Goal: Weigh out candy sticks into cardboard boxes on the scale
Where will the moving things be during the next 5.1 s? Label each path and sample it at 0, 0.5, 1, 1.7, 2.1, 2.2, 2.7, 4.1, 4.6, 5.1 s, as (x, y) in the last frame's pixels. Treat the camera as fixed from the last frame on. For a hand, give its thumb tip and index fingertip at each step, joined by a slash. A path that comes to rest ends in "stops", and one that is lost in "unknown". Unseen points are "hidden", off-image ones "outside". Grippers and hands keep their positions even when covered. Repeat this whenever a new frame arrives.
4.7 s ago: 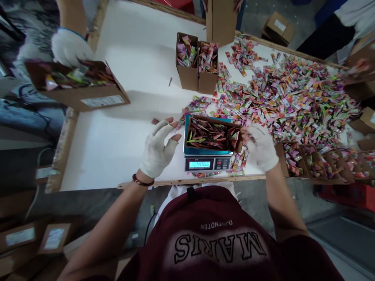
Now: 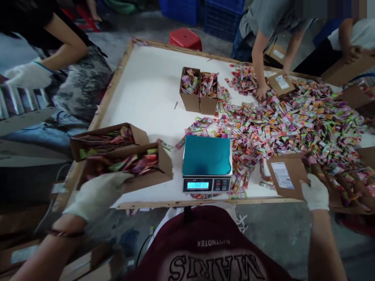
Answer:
open cardboard box of candy sticks: (159, 159) (103, 159) (99, 167) (99, 167) (99, 167) (99, 167) hidden (121, 143) stops
open cardboard box of candy sticks: (293, 176) (212, 153) (210, 153) (210, 153) (210, 153) (210, 153) (210, 153) (213, 154) (173, 159) (127, 165)
open cardboard box of candy sticks: (334, 191) (334, 191) (334, 191) (334, 191) (334, 191) (334, 191) (334, 191) (334, 191) (296, 174) (250, 153)
right hand: (300, 180)/(301, 178) (213, 167)/(209, 166) (237, 158)/(234, 147) (255, 139)/(252, 137) (255, 147)/(251, 141) (233, 150)/(228, 147) (234, 148)/(232, 148) (267, 154)/(267, 147) unknown

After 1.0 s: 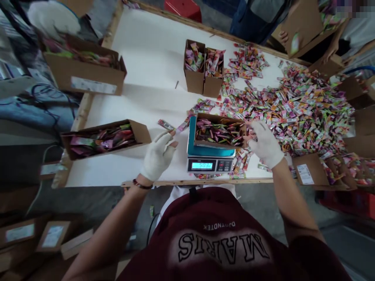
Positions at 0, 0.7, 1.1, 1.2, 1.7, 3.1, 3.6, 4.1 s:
open cardboard box of candy sticks: (105, 139) (105, 139) (105, 139) (105, 139) hidden (133, 113) stops
open cardboard box of candy sticks: (220, 132) (220, 132) (220, 132) (220, 132) (220, 132) (222, 132) (184, 134) (137, 137)
open cardboard box of candy sticks: (313, 171) (313, 171) (313, 171) (313, 171) (313, 171) (313, 171) (290, 154) (259, 131)
left hand: (176, 143)/(176, 135) (184, 143)/(186, 136) (160, 151)/(160, 146) (162, 151)/(160, 146) unknown
right hand: (246, 136)/(244, 125) (266, 118)/(261, 116) (264, 126)/(260, 120) (241, 129)/(236, 127) (243, 127)/(239, 128) (270, 136)/(270, 130) unknown

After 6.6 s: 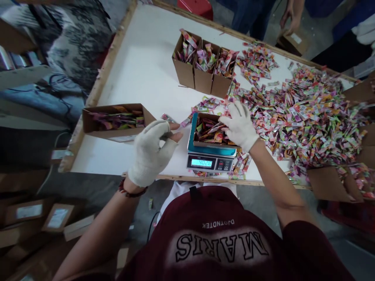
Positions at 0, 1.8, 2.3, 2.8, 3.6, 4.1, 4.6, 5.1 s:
open cardboard box of candy sticks: (214, 131) hidden hidden hidden (120, 104) stops
open cardboard box of candy sticks: (224, 73) (228, 88) (250, 117) (261, 118) (223, 131) (228, 130) stops
open cardboard box of candy sticks: (205, 67) (231, 76) (249, 107) (252, 104) stops
open cardboard box of candy sticks: (186, 60) (231, 56) (249, 88) (249, 85) stops
handful of candy sticks: hidden hidden hidden hidden hidden hidden (264, 152) (238, 126)
right hand: (225, 127)/(221, 123) (227, 81)/(231, 81) (255, 116)/(249, 113) (267, 129)/(265, 128) (232, 144)/(224, 141) (265, 142)/(265, 134) (264, 155)/(261, 154) (245, 127)/(242, 122)

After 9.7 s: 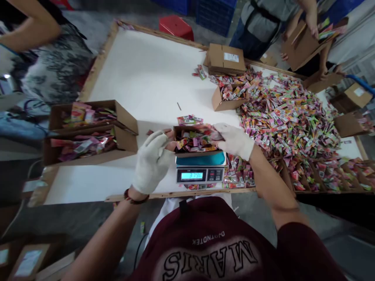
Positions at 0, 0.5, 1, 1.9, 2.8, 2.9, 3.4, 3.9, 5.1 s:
open cardboard box of candy sticks: (198, 140) (198, 140) (198, 140) (198, 140) (198, 140) (198, 140) (199, 137) (193, 150) hidden
open cardboard box of candy sticks: (230, 97) (230, 97) (230, 97) (230, 97) (230, 97) (230, 97) (230, 97) (218, 90) (238, 120)
open cardboard box of candy sticks: hidden hidden hidden hidden hidden hidden (198, 72) (198, 72) (237, 105)
small bunch of candy sticks: hidden hidden (238, 160) (242, 123) hidden hidden hidden hidden hidden
left hand: (173, 144)/(175, 136) (148, 161)/(149, 157) (155, 159)/(157, 155) (156, 144)/(161, 139) (172, 137)/(176, 133) (181, 135)/(185, 134) (196, 134)/(201, 133) (192, 160)/(197, 161) unknown
right hand: (217, 144)/(216, 135) (226, 173)/(226, 168) (235, 160)/(235, 155) (246, 135)/(246, 137) (229, 175)/(231, 172) (235, 173)/(235, 173) (236, 152)/(230, 148) (232, 107)/(230, 98) (252, 124)/(247, 115)

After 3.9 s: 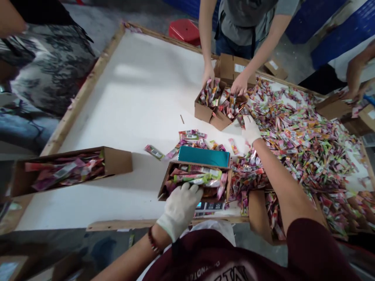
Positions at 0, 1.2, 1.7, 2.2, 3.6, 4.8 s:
open cardboard box of candy sticks: (196, 183) hidden (102, 152) (104, 161) stops
open cardboard box of candy sticks: (229, 109) (248, 142) (262, 143) (208, 180) (209, 201) (209, 201)
open cardboard box of candy sticks: (208, 100) (248, 127) (249, 130) stops
right hand: (242, 129)/(240, 118) (262, 148)/(257, 136) (262, 154)/(263, 152) (212, 193)/(208, 192) (231, 193)/(223, 188) (232, 201)/(236, 198)

